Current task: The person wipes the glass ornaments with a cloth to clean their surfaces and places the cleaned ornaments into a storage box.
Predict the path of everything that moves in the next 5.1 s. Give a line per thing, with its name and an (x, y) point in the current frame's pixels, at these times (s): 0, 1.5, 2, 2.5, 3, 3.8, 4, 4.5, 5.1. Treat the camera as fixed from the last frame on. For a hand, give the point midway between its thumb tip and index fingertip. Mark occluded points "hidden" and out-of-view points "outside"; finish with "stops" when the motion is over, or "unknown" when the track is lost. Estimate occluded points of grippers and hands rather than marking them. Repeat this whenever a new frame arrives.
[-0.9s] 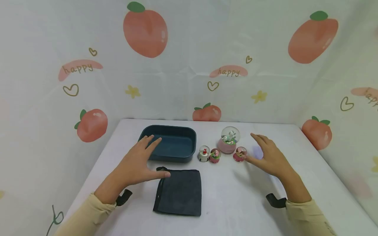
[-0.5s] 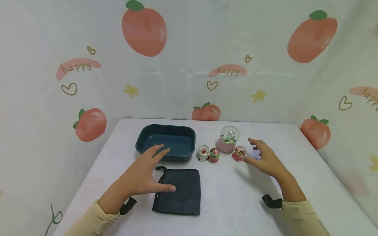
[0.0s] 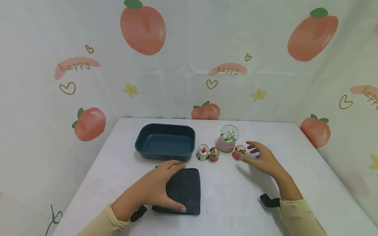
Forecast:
dark gray cloth: (180, 191) (182, 191) (183, 192) (183, 192) (183, 172) (190, 160) (189, 160) (184, 159) (183, 158)
small snow globe with pink base: (239, 153) (239, 153) (238, 153) (240, 154) (239, 155) (211, 153) (206, 152) (198, 152) (197, 151)
left hand: (184, 187) (186, 192) (184, 192) (184, 190) (183, 169) (192, 152) (192, 153) (190, 149) (190, 149)
right hand: (244, 151) (239, 156) (239, 156) (240, 157) (238, 160) (213, 157) (207, 156) (199, 154) (198, 157)

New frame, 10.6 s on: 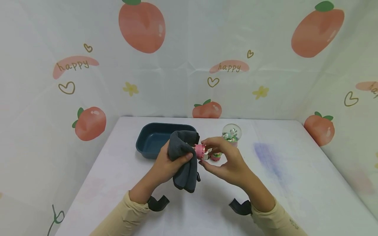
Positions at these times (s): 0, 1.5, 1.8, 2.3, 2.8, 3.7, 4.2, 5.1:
small snow globe with pink base: (198, 151) (199, 151) (204, 151) (208, 151) (207, 152) (201, 153) stops
right hand: (201, 155) (201, 154) (206, 147) (207, 145) (203, 156) (200, 156) stops

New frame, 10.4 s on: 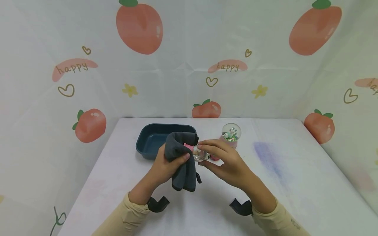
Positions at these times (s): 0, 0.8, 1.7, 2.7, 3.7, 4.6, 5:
dark gray cloth: (181, 159) (181, 159) (181, 160) (174, 159) (162, 170) stops
small snow globe with pink base: (196, 151) (197, 152) (197, 153) (207, 143) (183, 142) (180, 146) (181, 147)
left hand: (186, 151) (187, 151) (187, 150) (178, 150) (166, 162) stops
right hand: (198, 157) (198, 158) (197, 154) (210, 144) (182, 141) (177, 147) (177, 147)

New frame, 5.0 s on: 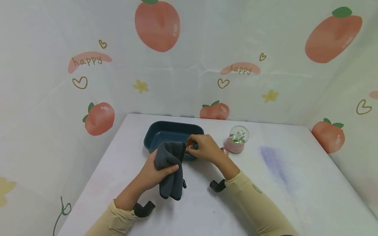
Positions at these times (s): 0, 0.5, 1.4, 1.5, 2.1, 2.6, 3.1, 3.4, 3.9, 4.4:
dark gray cloth: (170, 168) (171, 168) (182, 166) (184, 165) (189, 162) stops
small snow globe with pink and green base: (223, 153) (223, 153) (223, 153) (223, 153) (224, 154) (225, 154) (228, 152) (230, 152) (220, 154) (211, 152)
left hand: (175, 159) (175, 160) (187, 158) (189, 157) (194, 154) stops
right hand: (186, 147) (210, 139) (222, 151) (222, 151) (220, 155) (220, 157) (223, 151) (223, 148) (217, 154) (213, 155)

